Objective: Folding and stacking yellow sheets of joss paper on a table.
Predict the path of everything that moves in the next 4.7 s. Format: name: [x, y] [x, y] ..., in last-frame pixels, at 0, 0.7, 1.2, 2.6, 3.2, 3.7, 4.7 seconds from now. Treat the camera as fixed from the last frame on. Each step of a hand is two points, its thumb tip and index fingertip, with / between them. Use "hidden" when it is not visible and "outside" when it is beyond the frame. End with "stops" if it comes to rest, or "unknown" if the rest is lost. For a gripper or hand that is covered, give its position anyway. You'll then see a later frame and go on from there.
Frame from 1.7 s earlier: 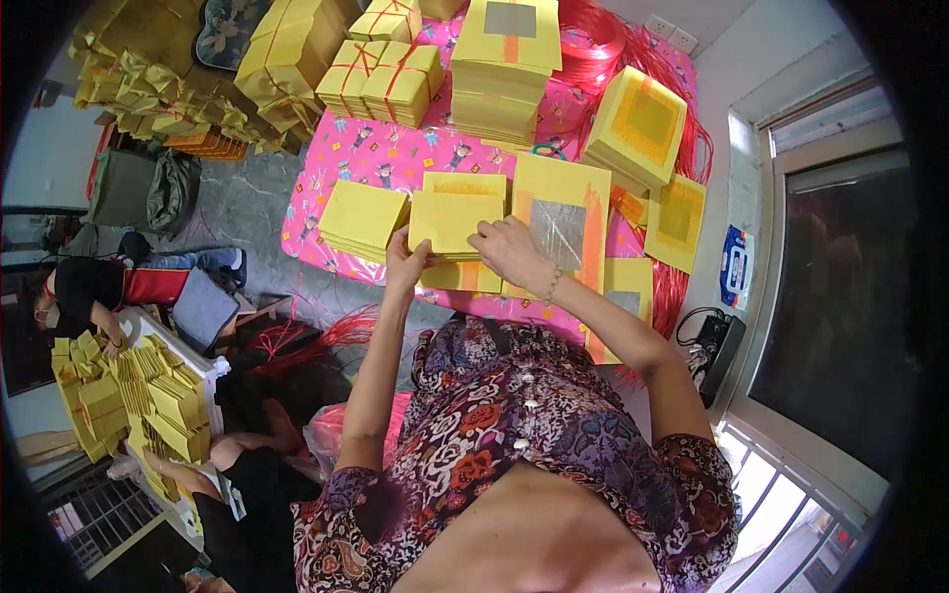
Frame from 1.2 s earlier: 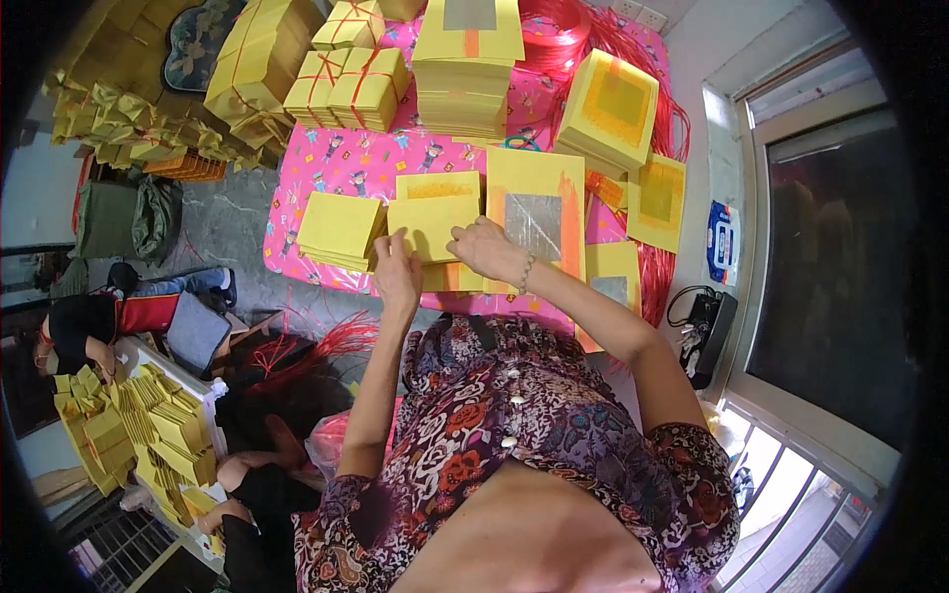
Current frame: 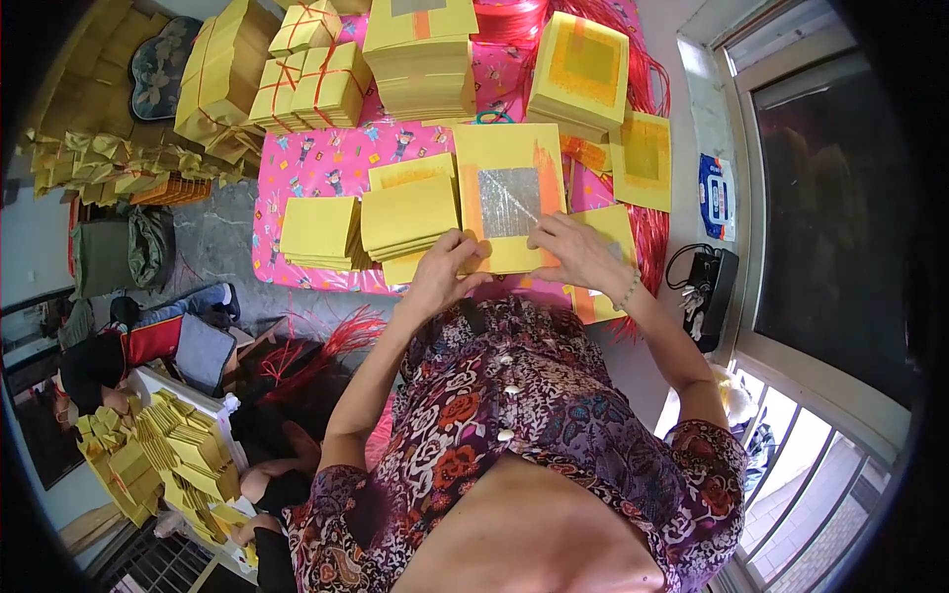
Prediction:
yellow joss paper sheet with silver foil: [510, 197] [511, 197] [510, 197] [508, 164] stops
left hand: [488, 280]/[479, 254] [485, 278]/[483, 251] [486, 273]/[482, 249] [529, 222]/[528, 170] [530, 223]/[528, 173] [531, 225]/[527, 172] [535, 235]/[523, 173]
right hand: [540, 273]/[540, 247] [538, 256]/[545, 249] [538, 253]/[546, 247] [507, 136]/[503, 127] [507, 134]/[505, 132] [506, 134]/[505, 131] [529, 196]/[540, 193]

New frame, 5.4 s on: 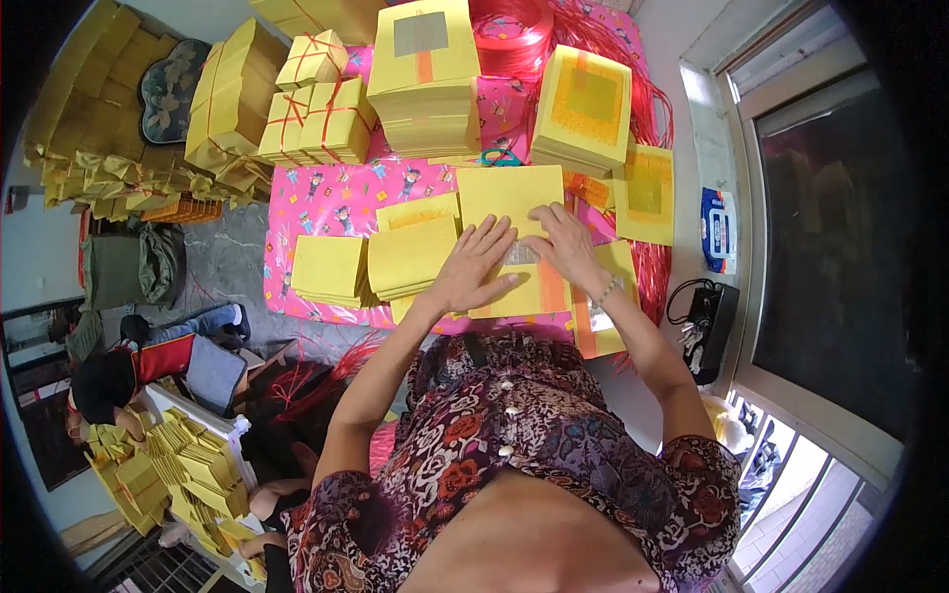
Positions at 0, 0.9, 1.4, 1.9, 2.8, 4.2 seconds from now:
yellow joss paper sheet with silver foil: [510, 202] [445, 203] [416, 251] stops
yellow joss paper sheet with silver foil: [523, 264] [523, 264] [523, 264] [523, 264] [513, 247] [515, 241]
left hand: [515, 280]/[512, 230] [409, 228]/[399, 208] [390, 268]/[381, 255] [401, 280]/[381, 261] [491, 307]/[484, 287] [497, 294]/[490, 293]
right hand: [532, 235]/[537, 221] [489, 241]/[471, 213] [450, 273]/[445, 269] [449, 271]/[452, 272] [545, 310]/[548, 283] [543, 291]/[551, 284]

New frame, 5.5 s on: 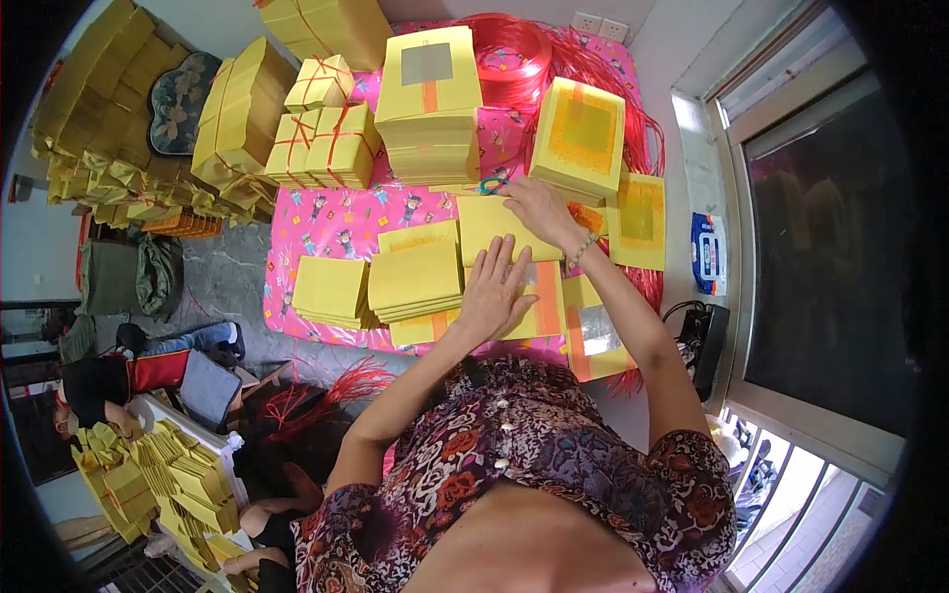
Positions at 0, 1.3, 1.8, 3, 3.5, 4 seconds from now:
yellow joss paper sheet with silver foil: [507, 228] [509, 226] [506, 227] [507, 228] [505, 206] [417, 249]
right hand: [508, 204]/[503, 191] [529, 252]/[540, 248] [541, 255]/[554, 244] [531, 263]/[542, 238] [534, 242]/[534, 221] [448, 275]/[432, 261]

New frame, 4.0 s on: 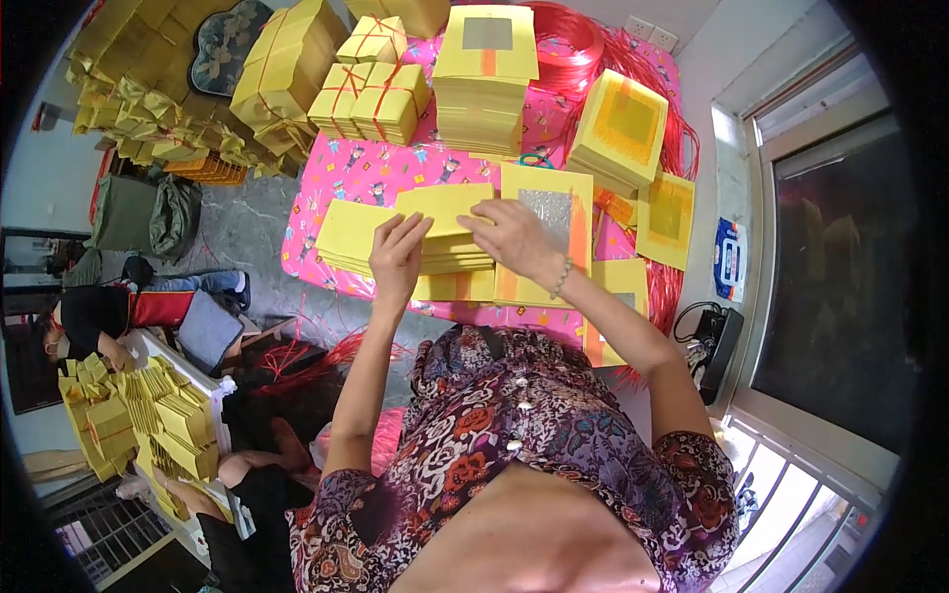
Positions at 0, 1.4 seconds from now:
yellow joss paper sheet with silver foil: [449, 211] [446, 236]
left hand: [419, 238]/[429, 218] [435, 272]/[440, 251]
right hand: [479, 237]/[466, 220] [481, 265]/[480, 261]

